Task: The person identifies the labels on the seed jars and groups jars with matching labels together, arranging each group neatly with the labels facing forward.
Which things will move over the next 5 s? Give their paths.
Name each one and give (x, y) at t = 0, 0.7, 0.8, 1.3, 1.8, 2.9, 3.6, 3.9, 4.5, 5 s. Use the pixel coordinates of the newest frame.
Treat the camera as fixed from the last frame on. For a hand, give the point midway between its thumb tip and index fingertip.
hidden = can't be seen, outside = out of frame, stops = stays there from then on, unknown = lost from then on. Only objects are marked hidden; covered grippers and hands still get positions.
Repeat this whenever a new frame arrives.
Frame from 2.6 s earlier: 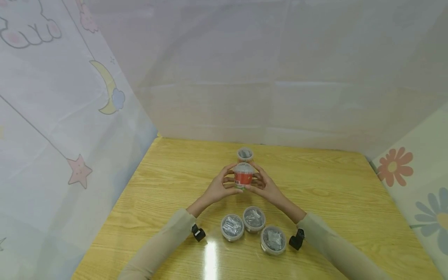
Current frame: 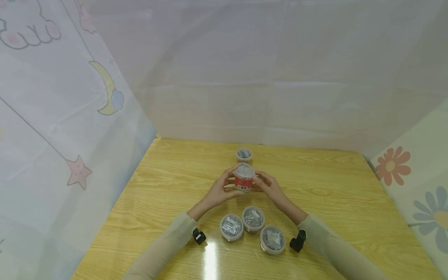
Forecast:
seed jar with red label: (244, 177) (243, 186) (243, 187) (243, 191) stops
left hand: (245, 179) (240, 180) (241, 181) (241, 186) (242, 188) (242, 192) (241, 192) (241, 192) (240, 190) (242, 193)
right hand: (257, 175) (256, 182) (257, 182) (256, 187) (257, 189) (254, 192) (254, 193) (256, 192) (261, 191) (262, 194)

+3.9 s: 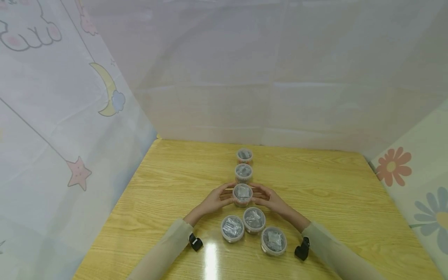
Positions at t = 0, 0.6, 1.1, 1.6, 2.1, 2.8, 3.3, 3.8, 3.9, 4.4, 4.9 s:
left hand: (241, 193) (240, 190) (242, 194) (246, 201) (247, 207) (249, 216) (250, 219) stops
right hand: (256, 192) (261, 192) (262, 195) (261, 202) (262, 205) (263, 210) (262, 214) stops

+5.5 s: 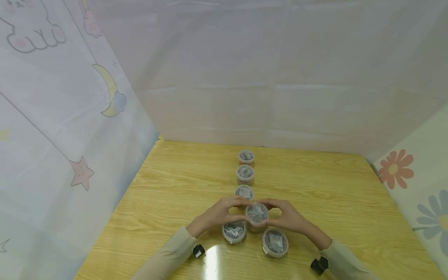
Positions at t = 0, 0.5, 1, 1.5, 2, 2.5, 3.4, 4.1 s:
seed jar with red and yellow label: (257, 216) (256, 213) (255, 210) (254, 206) (252, 204) (253, 199) (252, 193) hidden
left hand: (255, 214) (255, 213) (255, 211) (253, 207) (253, 201) (252, 196) (252, 191) unknown
right hand: (265, 214) (264, 211) (263, 207) (262, 203) (261, 200) (261, 195) (261, 188) unknown

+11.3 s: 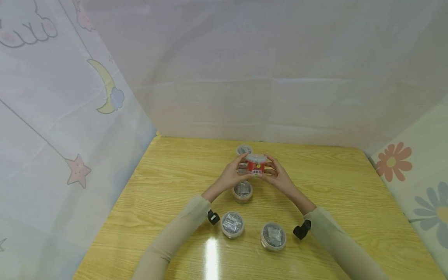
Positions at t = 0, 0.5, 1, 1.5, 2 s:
left hand: (256, 164) (258, 162) (259, 159) (259, 152) (260, 151)
right hand: (267, 164) (268, 162) (268, 160) (270, 157) (272, 155)

